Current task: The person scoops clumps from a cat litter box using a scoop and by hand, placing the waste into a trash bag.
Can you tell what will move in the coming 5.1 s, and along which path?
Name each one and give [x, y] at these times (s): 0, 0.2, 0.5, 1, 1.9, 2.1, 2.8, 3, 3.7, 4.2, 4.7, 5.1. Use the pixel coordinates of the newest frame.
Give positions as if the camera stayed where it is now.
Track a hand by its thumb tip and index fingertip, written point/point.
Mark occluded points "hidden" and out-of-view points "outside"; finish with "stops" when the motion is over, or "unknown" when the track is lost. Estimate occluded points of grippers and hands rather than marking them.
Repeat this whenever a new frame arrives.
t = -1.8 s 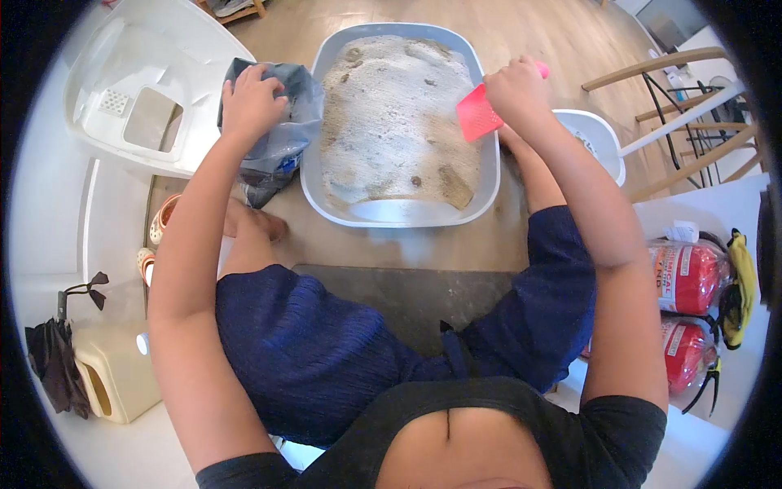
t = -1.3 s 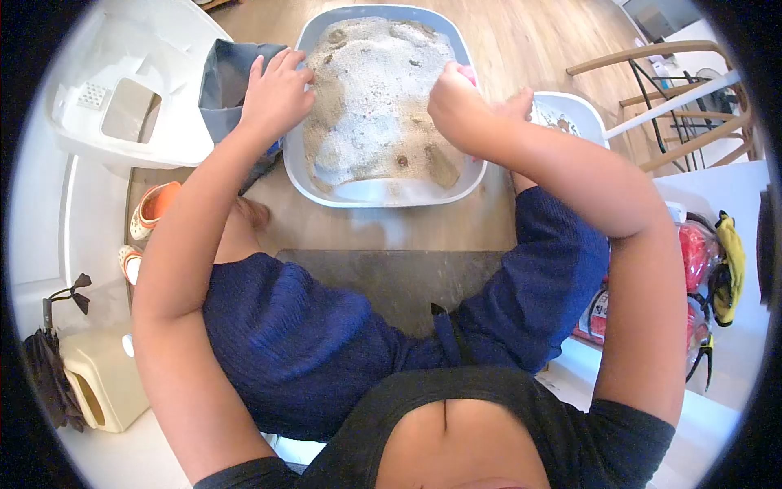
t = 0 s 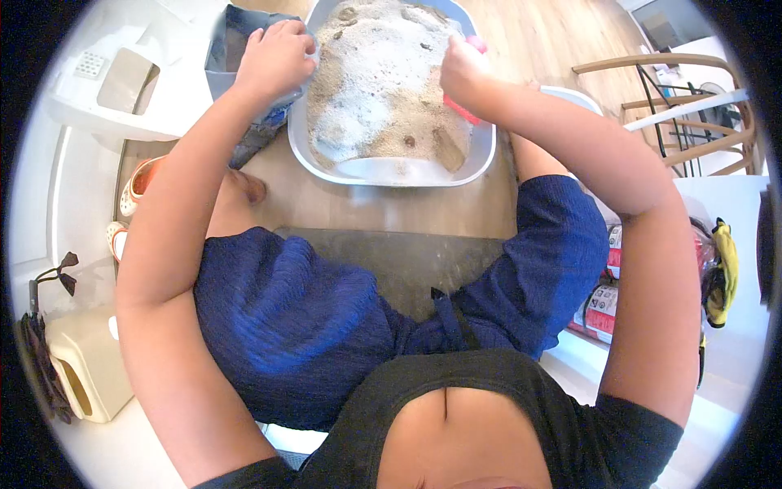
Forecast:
pink litter scoop: [462, 108] [465, 91] [482, 100] [479, 141] [485, 127] [492, 130] [486, 135] [486, 134] [473, 139] stops
oblong litter clump: [448, 148] [448, 148] [448, 148] hidden hidden hidden hidden hidden hidden hidden [442, 122] [427, 93]
left hand: [306, 60]/[303, 50] [301, 71]/[298, 59] [301, 73]/[299, 63] [305, 74]/[301, 66] [302, 67]/[303, 55] [309, 71]/[310, 61] [304, 79]/[307, 67] [305, 80]/[309, 68] [306, 81]/[309, 66] [306, 81]/[308, 67] [302, 81]/[301, 69] [298, 79]/[298, 70]
right hand: [467, 87]/[468, 79] [484, 85]/[487, 80] [505, 91]/[505, 88] [482, 113]/[481, 107] [490, 121]/[499, 112] [495, 127]/[505, 118] [487, 139]/[491, 136] [490, 134]/[494, 130] [443, 135]/[420, 123] [465, 152]/[441, 134] [452, 130]/[439, 122] [440, 99]/[424, 81]

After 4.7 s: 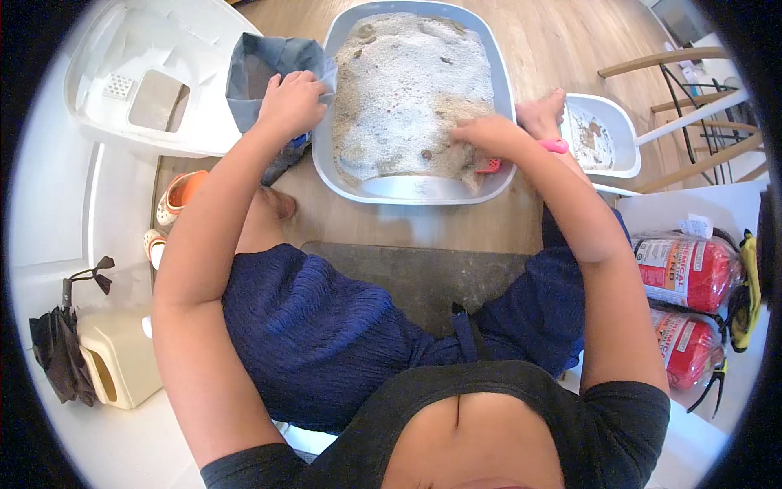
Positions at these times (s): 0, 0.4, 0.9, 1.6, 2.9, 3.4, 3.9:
pink litter scoop: [496, 161] [496, 161] [496, 161] [496, 161] [480, 130] [489, 158] [491, 161]
oblong litter clump: [462, 138] [443, 111] [314, 51] hidden hidden hidden hidden
left hand: [319, 106]/[318, 94] [314, 105]/[315, 95] [301, 109]/[312, 98] [313, 100]/[320, 92] [342, 99]/[335, 94] [340, 104]/[338, 100] [359, 104]/[354, 98]
right hand: [472, 147]/[459, 139] [457, 116]/[439, 99] [318, 58]/[322, 30] [414, 87]/[406, 83] [485, 106]/[483, 100] [484, 137]/[482, 130] [502, 144]/[500, 138]

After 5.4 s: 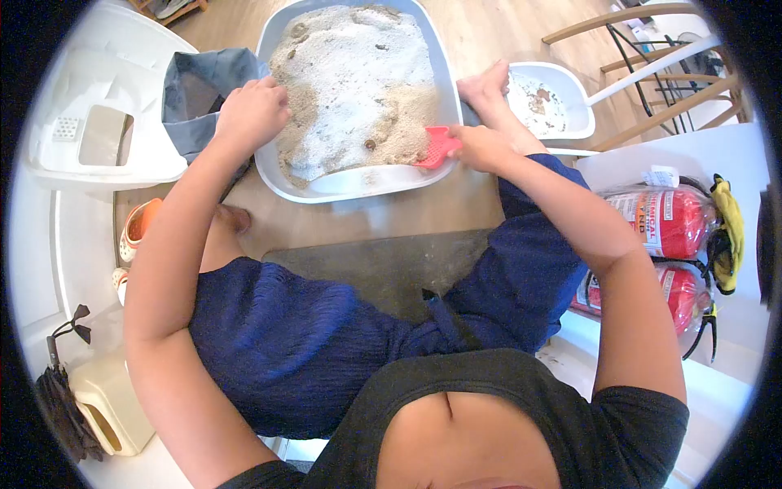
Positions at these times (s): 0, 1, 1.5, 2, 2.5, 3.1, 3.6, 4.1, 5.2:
pink litter scoop: [441, 144] [425, 146] [399, 133] [377, 109] [417, 119] stops
gray plastic trash bag: [210, 104] [216, 114] stops
large litter clump: hidden hidden hidden hidden [356, 100] [356, 100] [312, 106] [321, 95] [187, 72]
left hand: [284, 110]/[278, 104] [351, 212]/[324, 193] [344, 209]/[323, 188] [345, 209]/[325, 187] [347, 212]/[324, 185] [345, 209]/[324, 182] [343, 209]/[325, 182] [336, 185]/[319, 169] [173, 83]/[173, 77]
right hand: [452, 153]/[451, 136] [442, 151]/[446, 154] [397, 134]/[399, 135] [379, 93]/[382, 85] [414, 110]/[424, 92] [360, 59]/[374, 78] [302, 115]/[339, 69] [338, 99]/[363, 55] [225, 50]/[255, 27]

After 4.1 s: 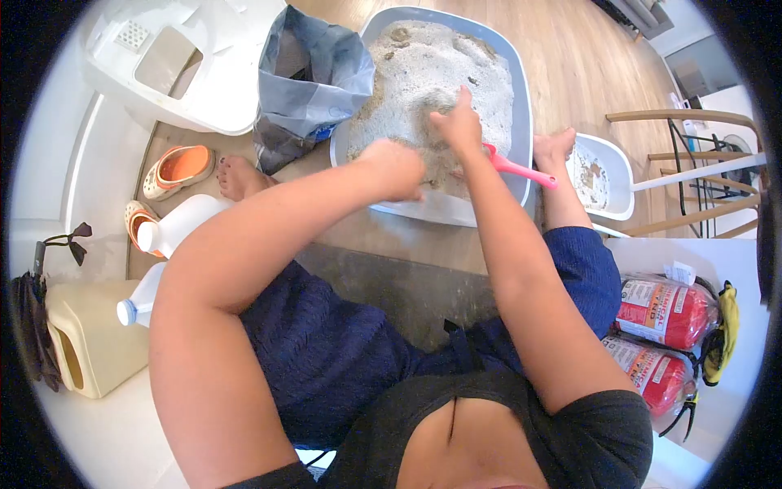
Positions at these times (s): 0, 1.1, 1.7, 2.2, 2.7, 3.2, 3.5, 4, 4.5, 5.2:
gray plastic trash bag: [312, 83] [308, 89] [323, 91] [324, 91] [327, 93] [325, 94] [327, 92] [322, 90] [328, 92] [328, 93]
large litter clump: [437, 112] [352, 27] hidden hidden hidden hidden hidden hidden hidden hidden
round gray litter clump: hidden hidden hidden hidden [424, 152] [420, 143] [439, 123] [422, 84] [327, 75] [327, 75]
left hand: [415, 202]/[401, 180] [280, 33]/[278, 28] [291, 34]/[290, 25] [296, 31]/[295, 30] [295, 32]/[294, 31] [296, 35]/[294, 32] [294, 37]/[292, 33] [293, 37]/[292, 34] [301, 40]/[300, 36] [298, 37]/[295, 41]
right hand: [432, 118]/[467, 85] [356, 25]/[384, 15] [439, 137]/[442, 121] [408, 158]/[439, 145] [401, 159]/[434, 144] [410, 155]/[430, 130] [433, 128]/[454, 101] [419, 83]/[447, 61] [420, 102]/[424, 100] [413, 130]/[388, 102]

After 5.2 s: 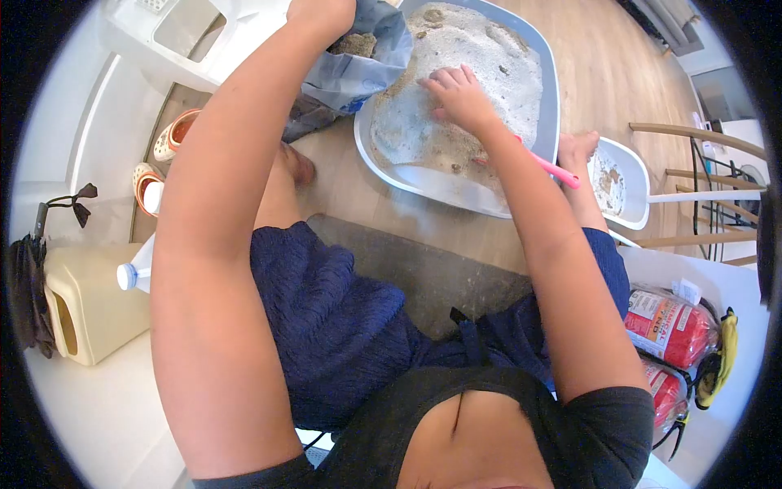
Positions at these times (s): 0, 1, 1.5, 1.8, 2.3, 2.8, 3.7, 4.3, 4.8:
pink litter scoop: [538, 160] [538, 160] [538, 160] [538, 160] [538, 160] [538, 160] [538, 160] [537, 156] [548, 143]
gray plastic trash bag: [358, 64] [360, 62] [362, 63] [362, 64] [363, 64] [363, 65] [368, 63] [353, 30] [354, 26]
small litter clump: [437, 108] [454, 122] [391, 11] hidden hidden hidden hidden hidden hidden
small litter clump: hidden hidden hidden hidden [396, 123] [443, 109] hidden hidden hidden
left hand: [333, 4]/[329, 9] [336, 5]/[332, 9] [336, 9]/[337, 4] [336, 9]/[333, 14] [339, 7]/[335, 11] [337, 12]/[333, 12] [364, 4]/outside [435, 31]/[437, 25] [423, 38]/[431, 35]
right hand: [441, 111]/[419, 80] [462, 134]/[455, 118] [392, 24]/outside [403, 138]/[409, 119] [395, 149]/[394, 124] [433, 116]/[447, 97] [484, 103]/[478, 104] [536, 151]/[535, 147] [531, 111]/[529, 107]

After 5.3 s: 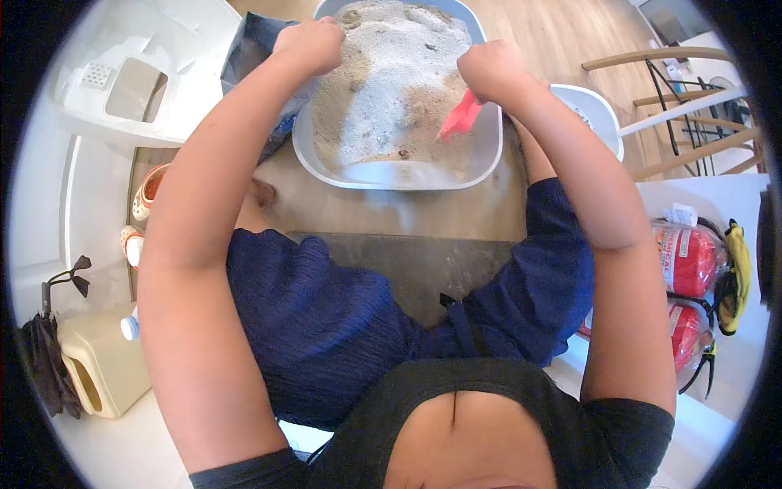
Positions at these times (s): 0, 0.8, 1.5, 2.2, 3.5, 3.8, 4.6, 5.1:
pink litter scoop: [463, 115] [457, 140] [438, 111] [463, 145] [420, 95] [444, 85] [442, 63] [418, 50]
gray plastic trash bag: [257, 59] [257, 60] [259, 64] [261, 67] [266, 69] [264, 68] [269, 60] [272, 71]
small dark waste lump: [403, 154] [403, 154] hidden hidden [415, 102] [434, 90] [434, 57] [415, 56]
left hand: [326, 48]/[330, 42] [322, 54]/[326, 48] [317, 59]/[326, 52] [313, 70]/[317, 64] [302, 58]/[312, 52] [303, 60]/[313, 54] [303, 65]/[306, 60] [291, 62]/[296, 58]
right hand: [481, 85]/[483, 85] [480, 139]/[485, 136] [450, 113]/[460, 102] [490, 132]/[493, 134] [443, 130]/[451, 120] [460, 111]/[468, 105] [460, 90]/[466, 80] [447, 70]/[451, 62]

